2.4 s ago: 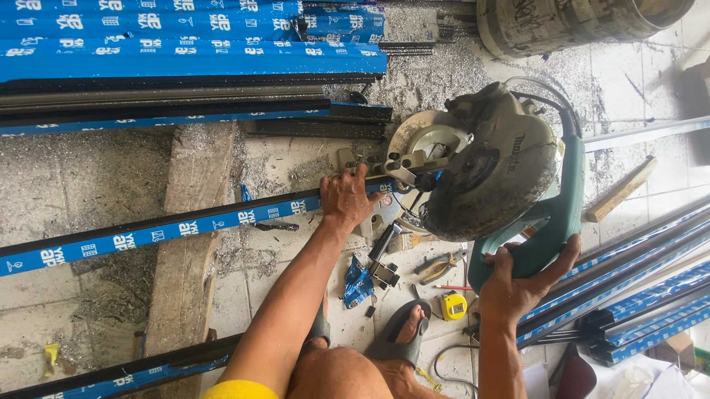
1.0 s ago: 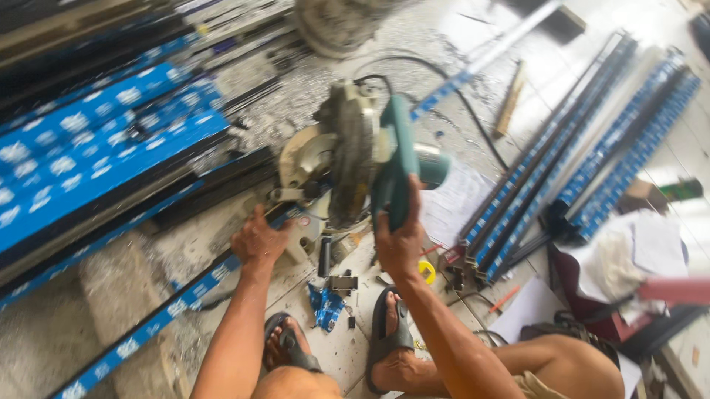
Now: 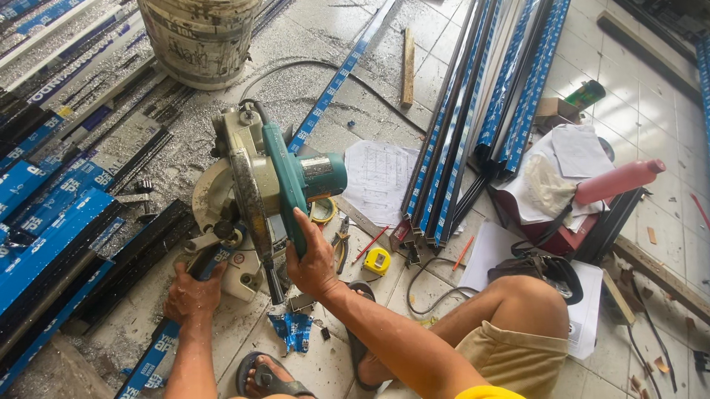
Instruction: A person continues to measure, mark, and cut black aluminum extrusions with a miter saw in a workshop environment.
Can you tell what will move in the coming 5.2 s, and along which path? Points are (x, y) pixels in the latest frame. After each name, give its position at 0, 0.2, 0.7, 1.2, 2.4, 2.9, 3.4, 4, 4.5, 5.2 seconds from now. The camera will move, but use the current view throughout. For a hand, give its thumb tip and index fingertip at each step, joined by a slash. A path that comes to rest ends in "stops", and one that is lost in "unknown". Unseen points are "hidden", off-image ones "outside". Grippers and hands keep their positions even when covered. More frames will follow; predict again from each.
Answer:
teal and beige miter saw: (272, 183) (272, 184) (272, 189) (262, 147) (257, 126) stops
long black aluminum extrusion with blue film: (166, 335) (166, 337) (164, 340) (160, 348) (142, 372) (196, 287) (196, 286) (202, 280) (185, 314) outside
shorter black aluminum extrusion with blue film: (344, 72) (344, 72) (344, 72) (344, 72) (344, 72) (352, 67) (414, 100) (468, 114) (448, 116) hidden
left hand: (223, 268)/(189, 277) (223, 268)/(190, 277) (223, 268)/(187, 274) (219, 273)/(187, 279) (205, 291)/(169, 295) (193, 311)/(175, 318) (358, 318)/(348, 304) (350, 313)/(340, 300) (173, 339)/(164, 362) (184, 313)/(182, 331)
right hand: (292, 248)/(297, 214) (291, 250)/(297, 215) (291, 255)/(296, 226) (272, 188)/(275, 117) (312, 105)/(321, 85) (268, 183)/(293, 173) (399, 177)/(398, 183) (441, 186)/(446, 192) (414, 189)/(419, 177) (227, 250)/(226, 240)

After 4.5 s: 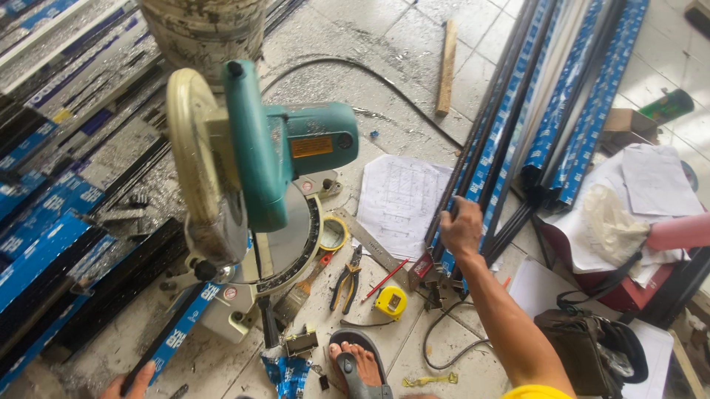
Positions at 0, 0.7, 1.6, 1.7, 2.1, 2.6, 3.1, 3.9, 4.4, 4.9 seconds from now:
long black aluminum extrusion with blue film: (177, 330) outside outside outside outside outside outside outside outside outside
left hand: (159, 360)/(151, 381) (163, 346)/(164, 360) (210, 363)/(196, 376) (216, 369)/(188, 374) (197, 391)/(176, 391) (197, 378)/(194, 387) (194, 381)/(186, 386) (193, 335)/(175, 301) (205, 321)/(183, 300) (204, 315)/(181, 307)
right hand: (445, 217)/(454, 203) (215, 280)/(215, 268) (218, 342)/(213, 348) (225, 361)/(201, 339) (216, 356)/(212, 333) (197, 386)/(198, 355) (185, 346)/(177, 344) (228, 302)/(226, 282) (230, 300)/(229, 279) (235, 301)/(231, 277)

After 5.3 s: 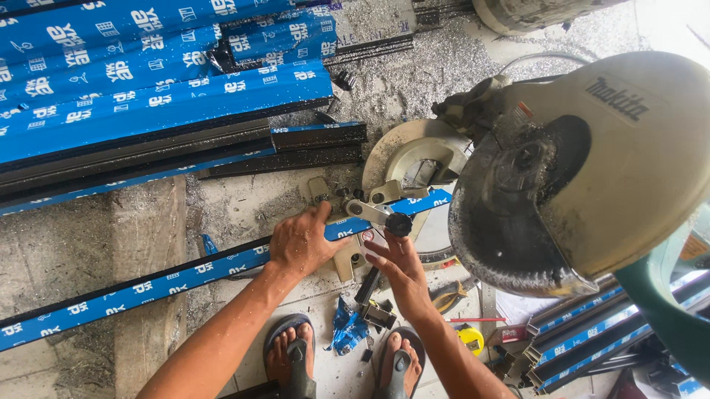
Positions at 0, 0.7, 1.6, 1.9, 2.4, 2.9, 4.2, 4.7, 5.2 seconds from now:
teal and beige miter saw: (588, 183) (588, 183) (588, 183) (588, 183) (612, 161) (565, 194) (518, 229) (523, 230) (530, 236)
long black aluminum extrusion with blue film: (216, 266) (193, 279) (204, 278) (219, 275) (213, 283) (195, 283) (249, 270) stops
left hand: (349, 246)/(327, 224) (351, 249)/(332, 226) (352, 247)/(331, 221) (352, 248)/(328, 217) (360, 254)/(328, 216) (355, 243)/(324, 206) (356, 243)/(322, 213) (356, 241)/(321, 211) (354, 241)/(319, 203)
right hand: (380, 262)/(386, 230) (403, 264)/(382, 235) (396, 231)/(404, 216) (381, 232)/(408, 230) outside (683, 352)/outside (508, 358)/(607, 363) (505, 354)/(598, 356) (503, 354)/(597, 357)

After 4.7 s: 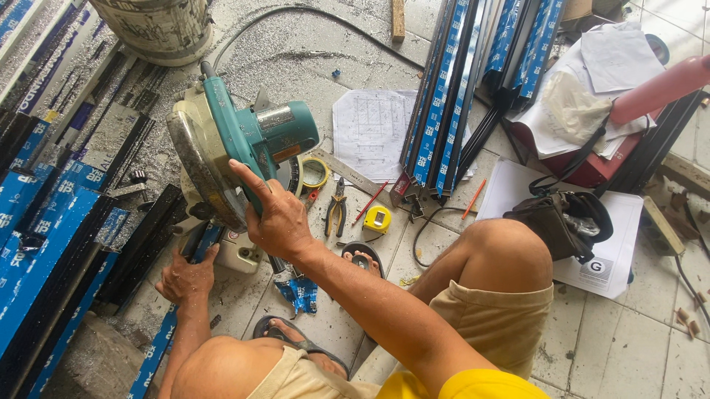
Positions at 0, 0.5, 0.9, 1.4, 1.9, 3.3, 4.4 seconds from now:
teal and beige miter saw: (231, 147) (230, 147) (230, 148) (234, 152) (239, 156) (218, 144) (236, 80)
long black aluminum extrusion with blue film: (166, 327) (167, 327) (167, 326) (169, 326) (167, 328) (156, 347) (134, 379)
right hand: (253, 210)/(238, 166) (253, 211)/(238, 167) (254, 212)/(239, 169) (261, 220)/(247, 181) (265, 225)/(251, 193) (250, 211)/(232, 170) (235, 201)/(247, 188)

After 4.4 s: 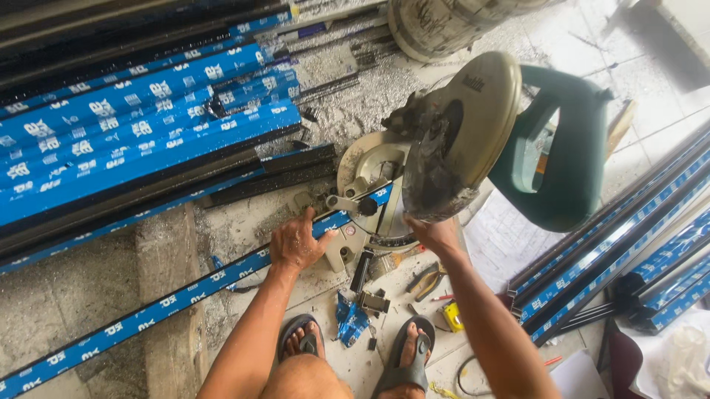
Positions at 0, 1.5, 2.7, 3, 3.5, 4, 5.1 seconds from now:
teal and beige miter saw: (501, 139) (466, 177) (429, 191) (432, 191) (480, 158) (503, 145) (503, 145)
long black aluminum extrusion with blue film: (200, 288) (198, 293) (186, 296) (183, 299) (201, 289) (209, 291) (252, 305)
left hand: (331, 238)/(312, 222) (331, 241)/(314, 226) (331, 241)/(314, 221) (332, 240)/(314, 222) (331, 240)/(314, 226) (335, 239)/(313, 226) (329, 271)/(313, 266)
right hand: (399, 219)/(410, 213) (475, 241)/(543, 184) (415, 279)/(460, 270) (420, 276)/(461, 265) (520, 194)/(590, 120) (361, 252)/(368, 212) (336, 284)/(336, 258)

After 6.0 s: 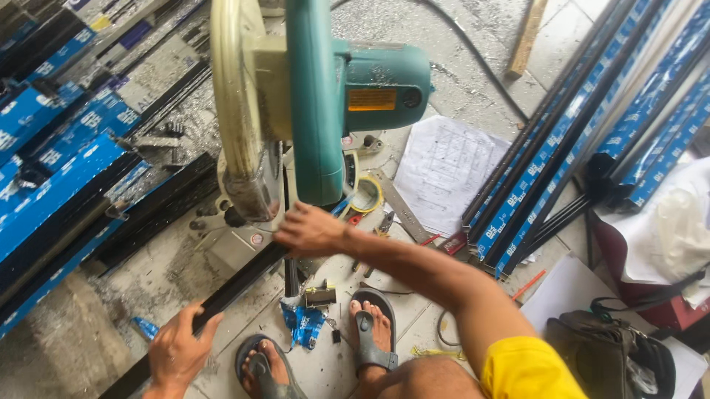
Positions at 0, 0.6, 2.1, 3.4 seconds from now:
long black aluminum extrusion with blue film: (235, 286) (235, 275) (224, 280) (205, 285)
left hand: (220, 324)/(201, 316) (175, 365)/(155, 358) (209, 318)/(181, 318) (217, 322)/(167, 295)
right hand: (290, 265)/(274, 240) (306, 230)/(288, 202) (387, 210)/(393, 193) (404, 283)/(399, 260)

